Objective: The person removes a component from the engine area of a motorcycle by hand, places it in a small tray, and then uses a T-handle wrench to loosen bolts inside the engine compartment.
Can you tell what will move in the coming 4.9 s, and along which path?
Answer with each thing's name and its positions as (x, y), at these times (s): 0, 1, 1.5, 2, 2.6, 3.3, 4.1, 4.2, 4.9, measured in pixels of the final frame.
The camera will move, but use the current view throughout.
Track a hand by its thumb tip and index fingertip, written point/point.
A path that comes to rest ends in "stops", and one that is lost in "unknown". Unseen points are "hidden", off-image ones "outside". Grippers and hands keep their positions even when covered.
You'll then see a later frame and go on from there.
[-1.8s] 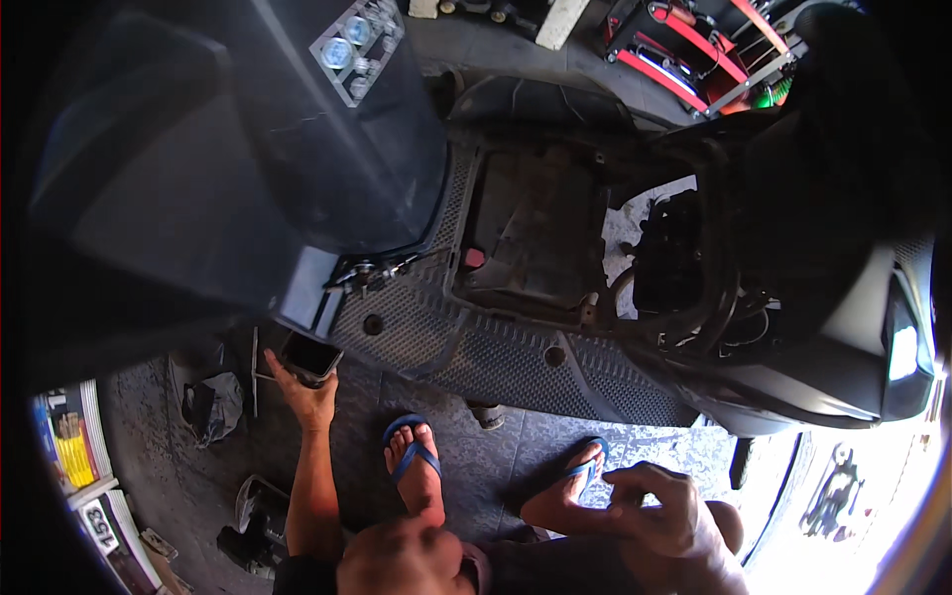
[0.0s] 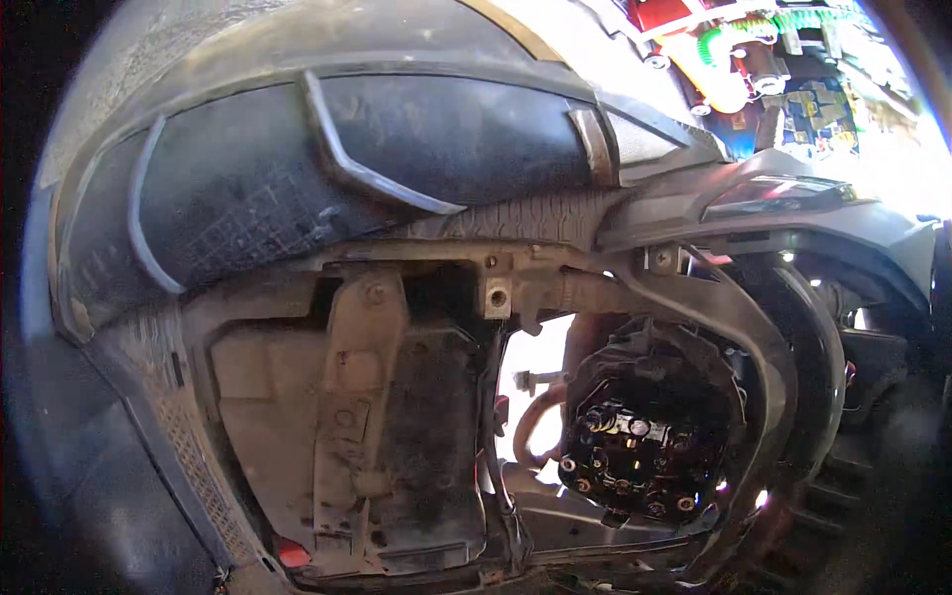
metal engine valve cover: hidden (248, 586) outside (601, 518) (617, 503) (626, 489) (628, 482) (628, 484) (614, 471)
left hand: (291, 540)/(242, 553) outside unknown
right hand: outside/(527, 584) outside/(644, 593) (661, 514)/(671, 493) (654, 495)/(663, 482) (658, 496)/(676, 472) (658, 494)/(675, 472) (663, 501)/(672, 487) (663, 502)/(671, 488) (644, 508)/(654, 495)

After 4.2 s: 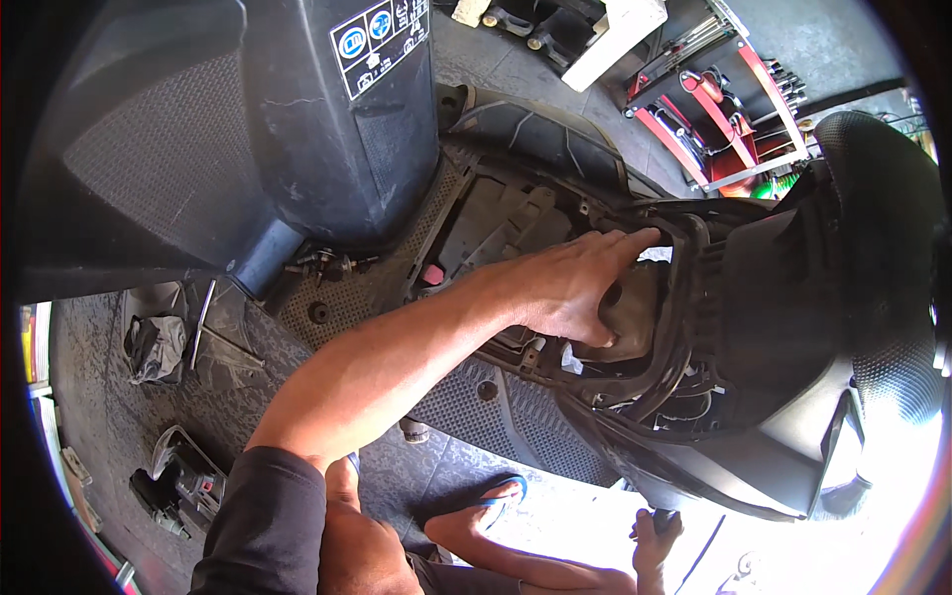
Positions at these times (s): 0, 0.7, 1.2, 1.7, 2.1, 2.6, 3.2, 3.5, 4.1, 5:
metal engine valve cover: (626, 308) (619, 304) (603, 305) (613, 304) (602, 303) (609, 305) (604, 307) (604, 307) (621, 307) (621, 313)
left hand: (604, 335)/(649, 229) (599, 340)/(641, 227) (594, 341)/(608, 300) (600, 348)/(632, 275) (587, 341)/(613, 288) (599, 355)/(620, 267) (594, 358)/(612, 263) (589, 349)/(606, 264) (613, 345)/(639, 275) (632, 347)/(643, 267)

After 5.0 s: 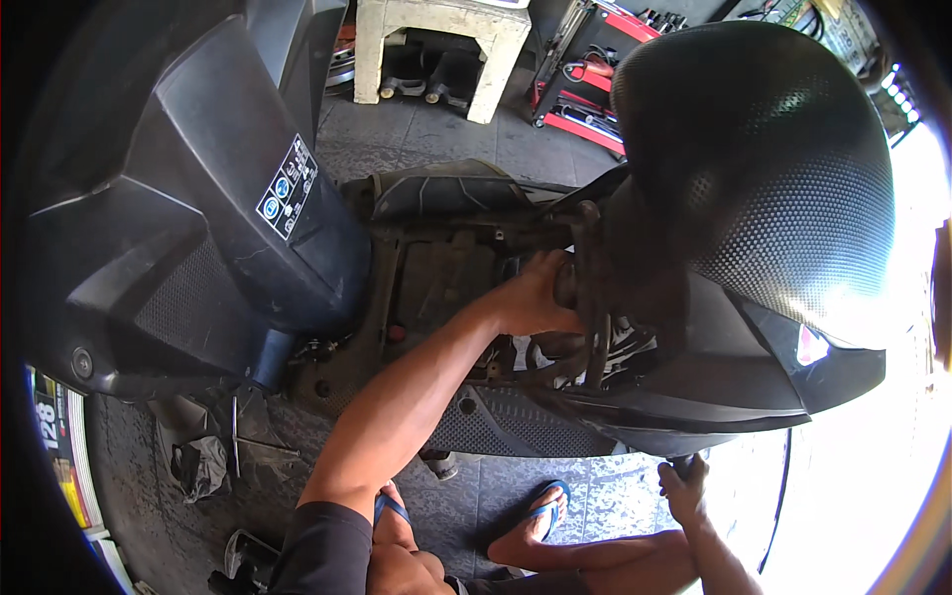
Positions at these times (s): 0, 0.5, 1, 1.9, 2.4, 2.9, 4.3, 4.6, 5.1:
metal engine valve cover: (565, 308) (570, 304) (565, 314) (564, 311) (558, 310) (557, 304) (554, 298) stops
left hand: (583, 333)/(573, 262) (577, 331)/(557, 255) (563, 328)/(546, 288) (555, 313)/(547, 284) (548, 302)/(539, 287) (574, 335)/(542, 293) (522, 296)/(535, 286) (426, 360)/(424, 349) (341, 342)/(323, 329)
right hand: (665, 466)/(670, 460) (666, 469)/(671, 460) (670, 465)/(677, 458) (671, 467)/(679, 454) (667, 458)/(677, 450) (663, 448)/(669, 442) (506, 365)/(515, 318) (508, 354)/(520, 330) (499, 359)/(514, 333)

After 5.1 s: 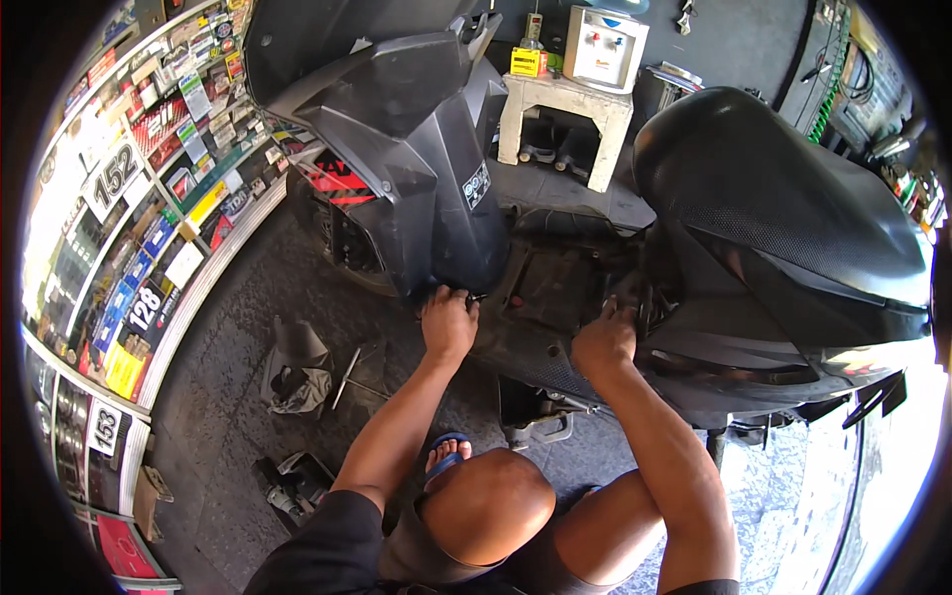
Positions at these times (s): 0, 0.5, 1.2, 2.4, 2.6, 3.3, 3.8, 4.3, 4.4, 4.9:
left hand: (477, 304)/(467, 293) (482, 299)/(474, 290) (624, 290)/(613, 282) (627, 291)/(627, 282) (628, 294)/(629, 286) (590, 277)/(595, 271) (600, 277)/(599, 271) (631, 294)/(632, 287) (635, 293)/(637, 285) (647, 296)/(648, 287)
right hand: (587, 338)/(601, 327) (584, 333)/(615, 323) (585, 334)/(590, 308) (584, 342)/(590, 328) (584, 352)/(589, 345) (552, 335)/(556, 322) (562, 341)/(565, 327) (595, 352)/(603, 336) (595, 360)/(603, 345) (606, 363)/(615, 359)

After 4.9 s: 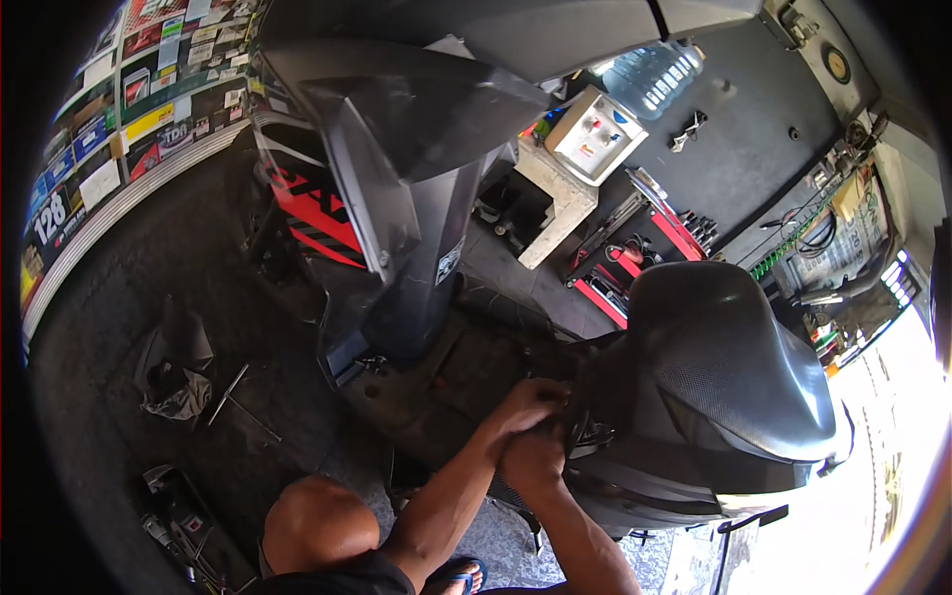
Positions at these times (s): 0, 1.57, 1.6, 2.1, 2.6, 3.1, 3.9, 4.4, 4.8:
right hand: (509, 457)/(518, 453) (513, 452)/(528, 450) (513, 451)/(528, 449) (512, 456)/(525, 451) (535, 520)/(541, 511) (547, 519)/(550, 516) stops

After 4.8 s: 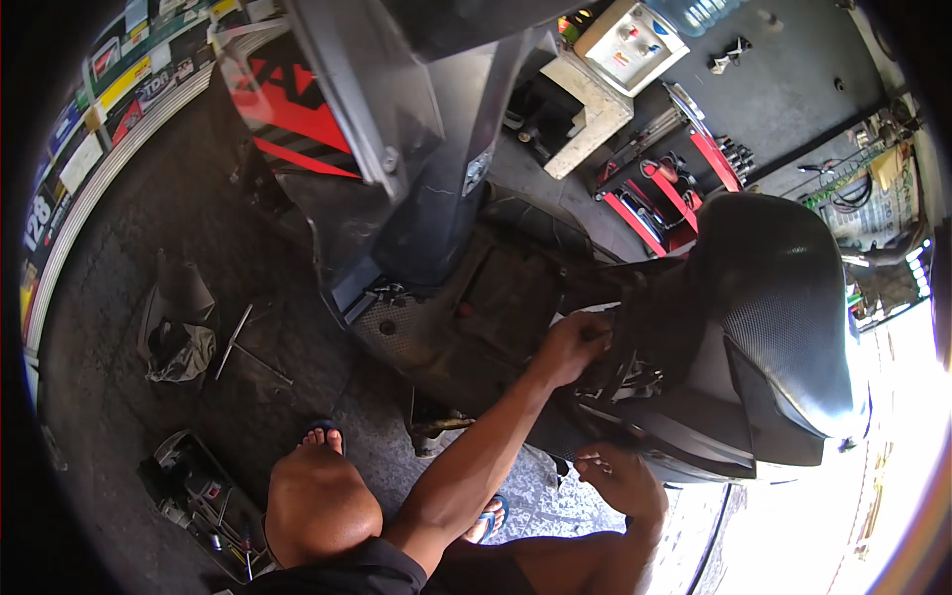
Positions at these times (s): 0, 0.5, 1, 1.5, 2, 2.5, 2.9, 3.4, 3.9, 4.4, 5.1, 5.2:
small metal cover bolt: hidden hidden hidden hidden hidden hidden (392, 278) (462, 298) (558, 323) (550, 328) stops
left hand: (608, 345)/(608, 334) (611, 341)/(609, 334) (585, 335)/(586, 322) (406, 284)/(390, 269) (404, 280)/(391, 267) (402, 277)/(393, 272) (398, 280)/(390, 269) (462, 297)/(451, 286) (560, 329)/(555, 318) (552, 337)/(547, 326) stops
right hand: (584, 465)/(585, 458) (588, 461)/(586, 454) (594, 455)/(590, 451) (581, 457)/(577, 449) (582, 461)/(577, 458) (580, 456)/(575, 455) (577, 459)/(572, 455) (601, 467)/(595, 463) (632, 460)/(622, 461) (628, 465)/(620, 464) stops

